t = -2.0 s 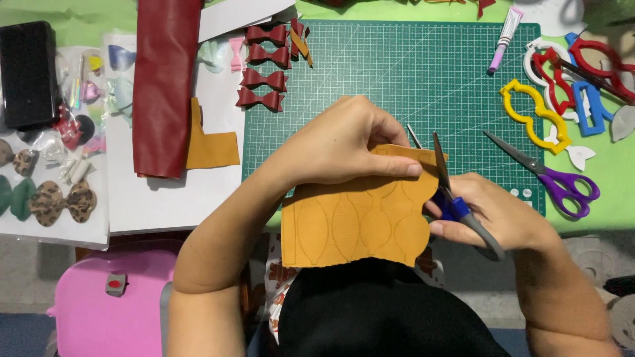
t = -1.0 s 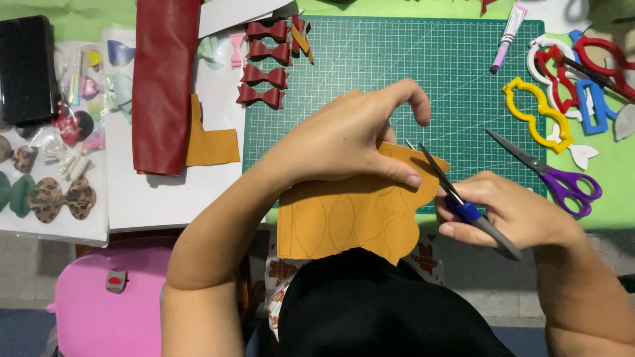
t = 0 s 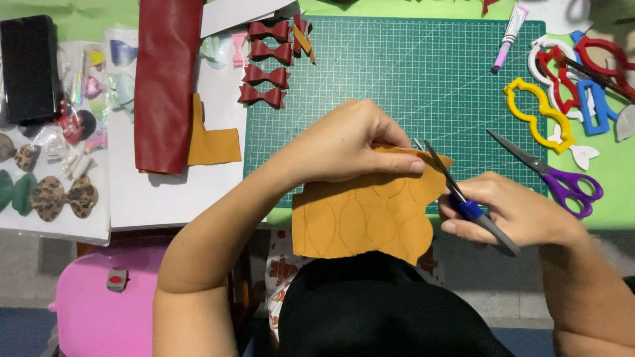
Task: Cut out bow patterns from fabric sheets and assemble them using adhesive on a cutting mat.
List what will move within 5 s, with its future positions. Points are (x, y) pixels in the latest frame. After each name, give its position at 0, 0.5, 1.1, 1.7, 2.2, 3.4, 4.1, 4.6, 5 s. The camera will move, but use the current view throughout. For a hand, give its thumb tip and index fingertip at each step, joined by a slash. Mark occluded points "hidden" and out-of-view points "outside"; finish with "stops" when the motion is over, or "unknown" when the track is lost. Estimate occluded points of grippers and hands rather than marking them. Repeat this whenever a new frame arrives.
mustard fabric sheet with traced bow patterns: (367, 208) (383, 216) (385, 214) (383, 208) (388, 158) (376, 107) (387, 109) (386, 105) (391, 107)
scissors with blue and grey handles: (462, 200) (456, 198) (448, 191) (446, 161) (465, 106) (434, 172) (441, 169) (440, 172) (441, 174)
left hand: (426, 169)/(385, 178) (432, 166)/(427, 172) (429, 163)/(430, 167) (427, 158)/(427, 163) (363, 133)/(404, 122) (429, 130)/(419, 166) (425, 136)/(411, 145) (429, 141)/(410, 129) (428, 144)/(404, 113)
right hand: (440, 228)/(462, 225) (435, 223)/(431, 218) (423, 206)/(409, 199) (409, 176)/(407, 179) (400, 160)/(408, 170) (396, 208)/(401, 198) (406, 196)/(413, 188) (406, 191)/(417, 196) (404, 196)/(413, 196)

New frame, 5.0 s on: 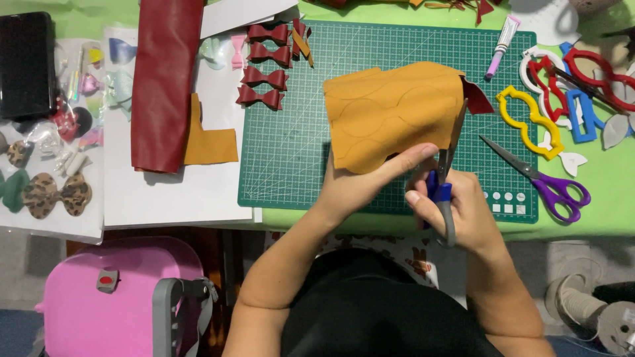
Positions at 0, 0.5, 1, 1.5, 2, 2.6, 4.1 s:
mustard fabric sheet with traced bow patterns: (395, 111) (413, 91) (420, 89) (419, 89) (424, 89) (410, 92) (399, 96)
scissors with blue and grey handles: (442, 178) (446, 185) (446, 188) (446, 190) (446, 190) (435, 187) (428, 181)
left hand: (430, 148)/(407, 118) (428, 148)/(420, 136) (431, 149)/(419, 141) (429, 156)/(416, 147) (429, 150)/(407, 141) (421, 151)/(414, 137) (412, 144)/(400, 129)
right hand: (405, 199)/(413, 200) (422, 216)/(432, 207) (422, 219)/(431, 210) (419, 218)/(437, 214) (420, 217)/(438, 215) (405, 215)/(413, 207) (398, 207)/(409, 204)

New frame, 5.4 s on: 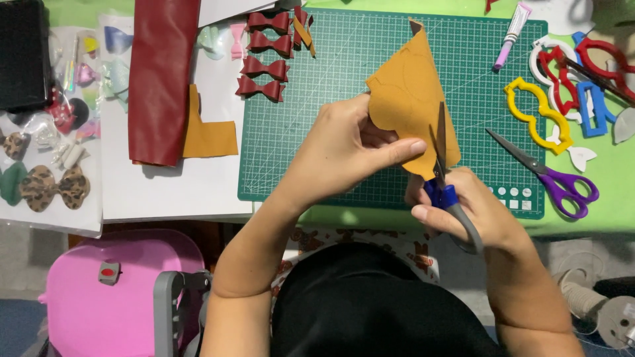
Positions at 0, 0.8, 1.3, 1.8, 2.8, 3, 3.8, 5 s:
mustard fabric sheet with traced bow patterns: (414, 104) (423, 111) (428, 117) (437, 100) (458, 89) (456, 89) (466, 90) (488, 96)
scissors with blue and grey handles: (440, 183) (444, 188) (447, 192) (429, 171) (424, 169) (424, 168) (432, 172) (443, 171)
left hand: (420, 147)/(408, 133) (428, 161)/(413, 137) (430, 162)/(430, 132) (425, 121)/(425, 132) (417, 120)/(414, 136) (418, 118)/(409, 136) (417, 124)/(413, 138) (428, 133)/(425, 148)
right hand: (411, 210)/(434, 216) (417, 218)/(438, 220) (420, 219)/(439, 227) (394, 191)/(400, 208) (385, 198)/(394, 199) (388, 195)/(393, 200) (400, 199)/(415, 209) (411, 200)/(424, 208)

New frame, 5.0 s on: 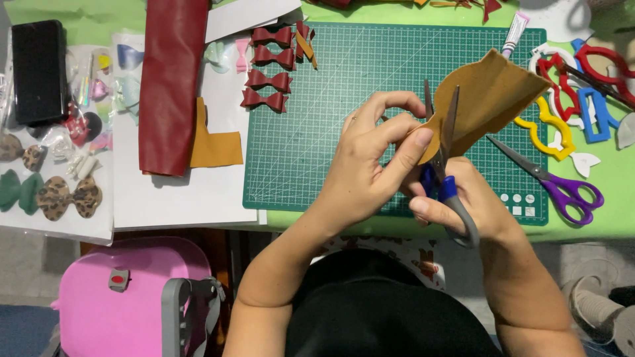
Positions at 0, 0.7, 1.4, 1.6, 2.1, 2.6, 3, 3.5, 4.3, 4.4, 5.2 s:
mustard fabric sheet with traced bow patterns: (480, 99) (482, 112) (456, 115) (455, 114) (439, 109) (450, 106) (459, 108) (466, 108) (456, 118) (450, 122) (451, 116)
scissors with blue and grey handles: (442, 174) (445, 176) (447, 177) (445, 177) (429, 185) (425, 188) (432, 153) (435, 148) (431, 156) (433, 155) (422, 175)
left hand: (423, 135)/(421, 151) (424, 143)/(421, 158) (423, 145)/(425, 159) (425, 135)/(422, 142) (420, 137)/(415, 149) (416, 141)/(411, 157) (417, 144)/(415, 158) (421, 141)/(418, 152) (416, 131)/(414, 146) (418, 133)/(414, 146) (411, 146)/(418, 145)
right hand: (410, 202)/(424, 210) (417, 207)/(428, 203) (416, 206)/(436, 208) (415, 204)/(434, 206) (390, 203)/(399, 227) (381, 204)/(386, 200) (383, 203)/(390, 207) (386, 198)/(397, 205) (382, 205)/(389, 198) (384, 203)/(392, 196) (376, 212)/(379, 193)

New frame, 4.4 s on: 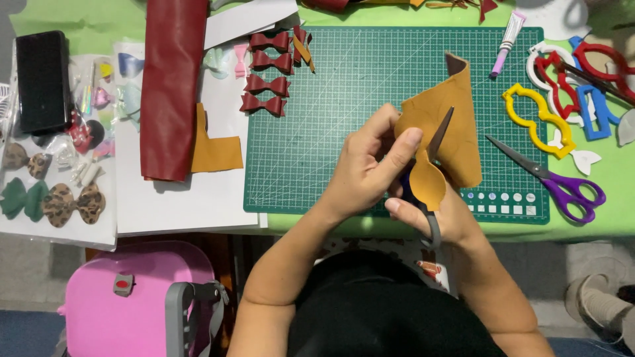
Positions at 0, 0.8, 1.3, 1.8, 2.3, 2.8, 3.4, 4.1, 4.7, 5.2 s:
mustard fabric sheet with traced bow patterns: (444, 124) (445, 119) (446, 113) (455, 115) (458, 118) (447, 128) (450, 130) (438, 121) (464, 122) (467, 134)
scissors with blue and grey handles: (431, 157) (421, 177) (420, 178) (437, 157) (434, 156) (434, 160) (429, 164) (421, 179) stops
left hand: (413, 135)/(410, 149) (406, 148)/(413, 147) (407, 138)/(412, 147) (425, 128)/(429, 139) (416, 130)/(424, 143) (422, 128)/(430, 137) (417, 125)/(421, 146) (410, 127)/(400, 147) (420, 135)/(407, 160) (418, 134)/(401, 166)
right hand: (382, 205)/(390, 198) (375, 214)/(378, 195) (375, 210)/(382, 199) (381, 204)/(385, 195) (380, 206)/(386, 198) (386, 206)/(392, 207) (388, 204)/(396, 204) (381, 209)/(379, 214) (372, 206)/(380, 202) (388, 206)/(395, 216)

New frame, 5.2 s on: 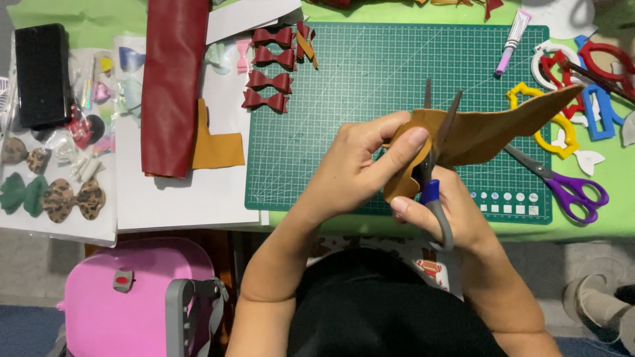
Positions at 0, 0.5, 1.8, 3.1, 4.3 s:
mustard fabric sheet with traced bow patterns: (474, 134) (475, 141) (460, 144) (450, 153) (444, 154)
scissors with blue and grey handles: (428, 176) (432, 176) (442, 176) (445, 181) (420, 185)
left hand: (424, 133)/(405, 165) (422, 140)/(404, 170) (422, 142)/(414, 167) (422, 152)/(398, 176) (413, 141)/(408, 167)
right hand: (391, 205)/(397, 215) (396, 206)/(404, 218) (410, 211)/(419, 210) (417, 209)/(438, 211) (383, 207)/(386, 213)

